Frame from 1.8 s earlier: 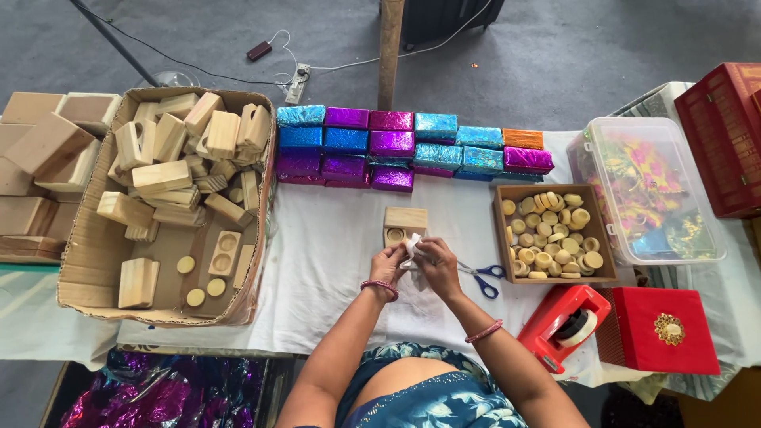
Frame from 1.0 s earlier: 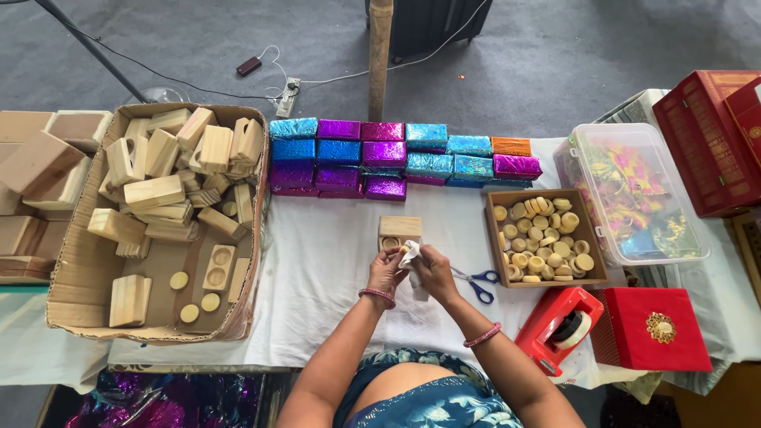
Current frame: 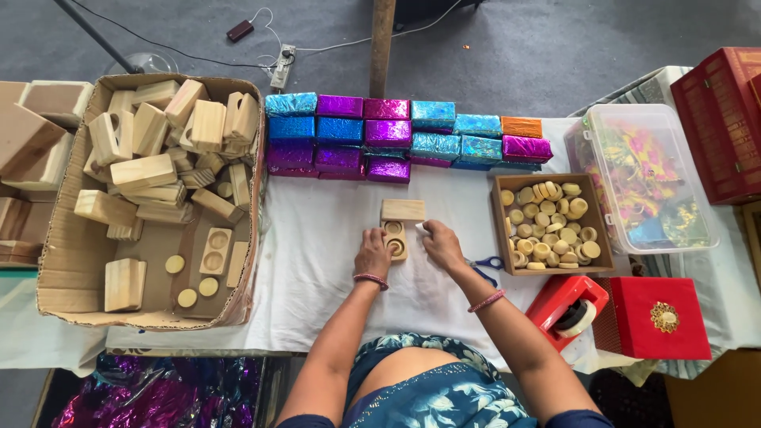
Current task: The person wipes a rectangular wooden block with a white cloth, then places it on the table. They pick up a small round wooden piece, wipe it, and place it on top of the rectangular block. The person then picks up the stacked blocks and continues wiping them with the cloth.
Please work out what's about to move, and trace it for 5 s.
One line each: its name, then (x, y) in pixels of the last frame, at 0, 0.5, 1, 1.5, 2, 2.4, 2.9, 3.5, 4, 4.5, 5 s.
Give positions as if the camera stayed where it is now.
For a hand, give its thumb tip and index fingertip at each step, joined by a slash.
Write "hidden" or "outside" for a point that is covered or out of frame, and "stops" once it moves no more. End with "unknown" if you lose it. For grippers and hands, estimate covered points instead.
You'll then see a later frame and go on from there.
white cloth: (422, 228) (418, 246) (385, 239) (391, 237) (386, 228) (392, 256) (394, 260) (386, 226) (406, 221) (427, 216) (388, 212)
rectangular wooden block with swivel lid: (398, 226) (399, 232) (393, 234) (390, 240) (395, 238) (397, 224) (395, 227) (389, 234) (401, 230) (415, 239) (388, 229)
left hand: (397, 244)/(388, 238) (396, 244)/(384, 237) (392, 246)/(385, 240) (404, 263)/(390, 242) (397, 260)/(391, 241) (380, 252)/(385, 237) (387, 260)/(385, 228) (394, 255)/(383, 235) (401, 226)/(390, 211) (420, 237)/(412, 216) (382, 212)/(399, 208)
right hand: (430, 236)/(424, 226) (423, 243)/(422, 232) (393, 234)/(393, 212) (391, 237)/(393, 213) (386, 236)/(387, 205) (391, 257)/(390, 225) (402, 262)/(395, 244) (382, 228)/(387, 204) (408, 270)/(400, 247) (422, 235)/(423, 218) (384, 241)/(383, 221)

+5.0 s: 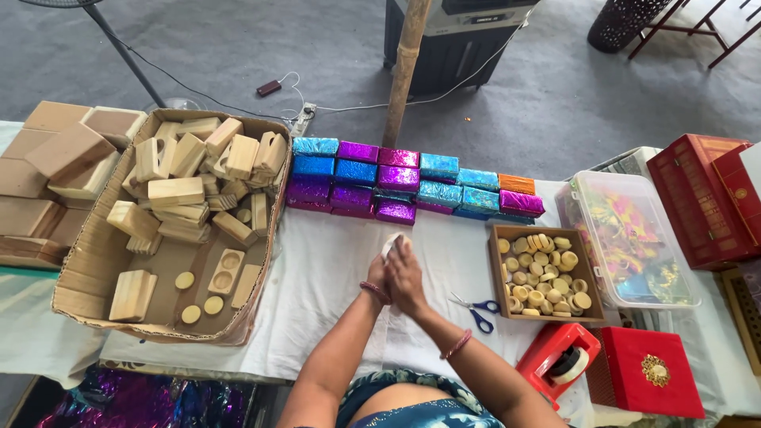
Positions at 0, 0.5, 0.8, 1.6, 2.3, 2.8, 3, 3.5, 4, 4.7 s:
white cloth: (391, 244) (413, 259) (427, 259) (433, 242) (437, 274) (437, 292) (434, 296) (440, 299) (412, 253) (399, 265)
rectangular wooden block with swivel lid: (390, 259) (400, 253) (413, 264) (420, 271) (421, 268) (419, 288) (416, 292) (423, 295) (399, 266) (387, 257)
left hand: (384, 245)/(400, 243) (390, 243)/(396, 236) (410, 256)/(406, 243) (418, 261)/(425, 247) (401, 319)/(411, 283) outside/(395, 411) outside/(395, 409) outside (394, 263)/(383, 243) (375, 236)/(373, 223)
right hand: (386, 271)/(386, 252) (415, 264)/(410, 259) (432, 249)/(430, 239) (439, 230)/(425, 233) (431, 251)/(430, 248) (425, 270)/(424, 270) (419, 274)/(417, 274) (427, 278)/(426, 277) (399, 261)/(406, 244) (394, 275)/(398, 255)

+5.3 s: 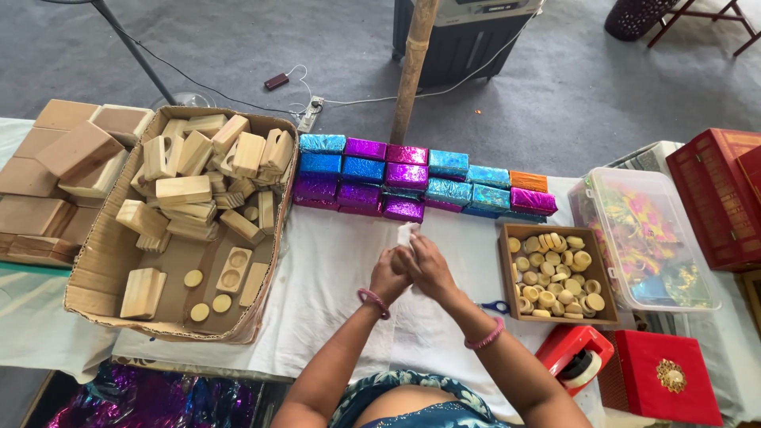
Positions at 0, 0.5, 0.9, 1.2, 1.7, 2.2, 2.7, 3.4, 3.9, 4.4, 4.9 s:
white cloth: (407, 235) (409, 262) (434, 228) (416, 233) (413, 259) (401, 259) (424, 234) (426, 268) (402, 269) (414, 240) (419, 229)
rectangular wooden block with swivel lid: (400, 260) (397, 252) (411, 262) (397, 250) (413, 286) (382, 248) (417, 276) (417, 277) (386, 249) (408, 262) (409, 267)
left hand: (416, 271)/(405, 251) (405, 251)/(398, 246) (409, 248)/(406, 233) (396, 247)/(405, 241) (417, 263)/(394, 243) (378, 241)/(359, 239) (424, 280)/(422, 256) (419, 272)/(417, 237) (384, 243)/(373, 224) (411, 258)/(406, 237) (398, 247)/(401, 233)
right hand: (409, 246)/(410, 234) (421, 245)/(404, 245) (426, 236)/(435, 216) (408, 255)/(418, 231) (407, 252)/(402, 258) (402, 271)/(404, 253) (431, 227)/(425, 221) (409, 238)/(406, 247) (402, 270)/(397, 262) (422, 234)/(424, 224) (410, 249)/(419, 225)

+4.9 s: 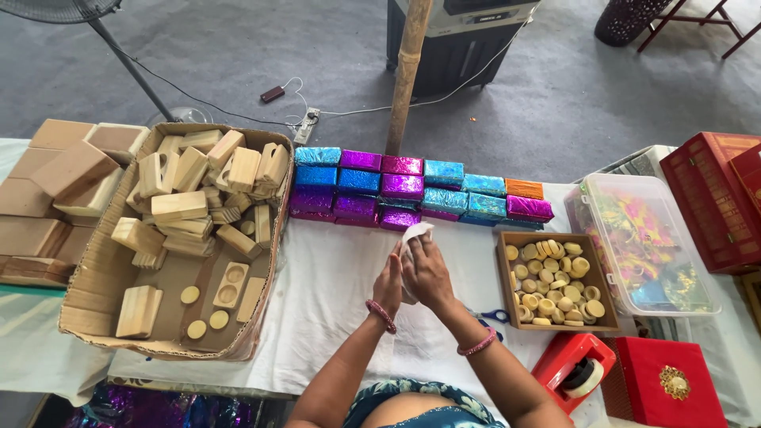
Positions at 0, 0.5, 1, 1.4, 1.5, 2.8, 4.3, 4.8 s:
white cloth: (415, 238) (403, 271) (416, 274) (401, 270) (406, 270) (416, 267) (424, 254) (411, 278)
rectangular wooden block with swivel lid: (405, 276) (389, 260) (413, 296) (383, 258) (385, 256) (397, 259) (409, 259) (392, 268)
left hand: (394, 256)/(397, 241) (377, 249)/(378, 246) (420, 282)/(384, 241) (382, 251)/(358, 241) (380, 252)/(362, 242) (393, 251)/(367, 233) (409, 263)/(406, 249) (375, 257)/(376, 252)
right hand: (406, 258)/(414, 234) (413, 286)/(405, 270) (402, 260)/(399, 270) (397, 278)/(405, 260) (401, 274)/(407, 259) (413, 260)/(406, 261) (424, 252)/(424, 241) (412, 277)/(412, 269)

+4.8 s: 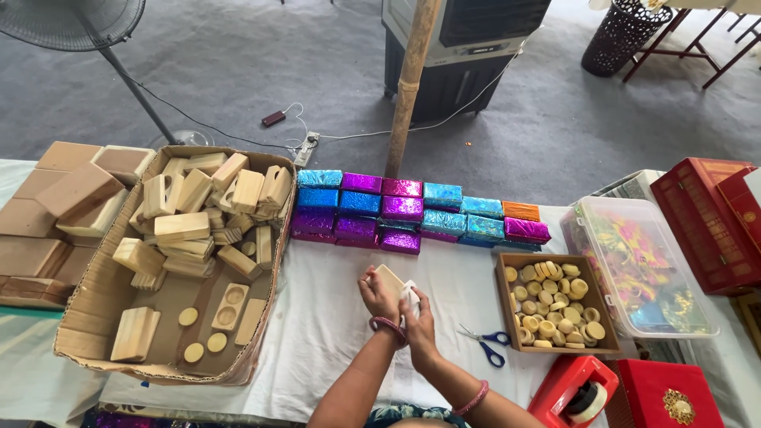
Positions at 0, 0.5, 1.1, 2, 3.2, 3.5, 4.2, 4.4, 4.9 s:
white cloth: (409, 296) (417, 268) (412, 283) (413, 268) (420, 291) (428, 264) (416, 280) (426, 262) (399, 276)
rectangular wooden block with swivel lid: (390, 285) (406, 284) (397, 277) (402, 306) (407, 278) (418, 298) (404, 275) stops
left hand: (374, 275)/(375, 270) (414, 287)/(404, 268) (400, 280)/(387, 266) (396, 285)/(405, 282) (399, 281)/(396, 267) (416, 290)/(418, 269) (395, 281)/(386, 265) (407, 283)/(404, 259) (425, 307)/(374, 272)
right hand: (410, 295)/(410, 287) (418, 289)/(415, 270) (413, 284)/(406, 281) (410, 289)/(414, 264) (407, 306)/(419, 290) (440, 261)/(437, 254) (410, 298)/(410, 283) (417, 279)/(417, 260) (395, 296)/(397, 290)

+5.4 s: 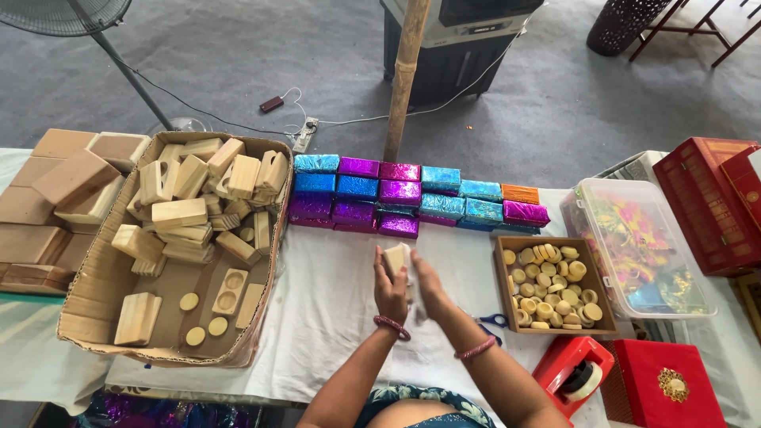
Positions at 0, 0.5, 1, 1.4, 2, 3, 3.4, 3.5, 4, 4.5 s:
white cloth: (411, 271) (407, 262) (415, 265) (411, 252) (420, 262) (391, 270) (418, 261) (408, 259) (394, 284) (382, 270)
rectangular wooden block with swivel lid: (397, 262) (391, 257) (401, 271) (401, 278) (409, 258) (392, 253) (418, 291) (406, 277) (384, 261) (385, 253)
left hand: (405, 271)/(376, 248) (381, 263)/(372, 246) (386, 265)/(384, 249) (398, 265)/(407, 256) (403, 260)/(402, 244) (377, 254)/(381, 239) (410, 267)/(412, 252) (409, 268)/(400, 248) (367, 254)/(373, 247) (377, 259)/(395, 252)
right hand: (417, 251)/(396, 263) (400, 275)/(404, 256) (413, 268)/(399, 261) (410, 268)/(412, 245) (417, 273)/(424, 255) (392, 292)/(394, 267) (418, 244)/(413, 244) (413, 252)/(414, 243) (402, 294)/(397, 277) (389, 296)/(384, 281)

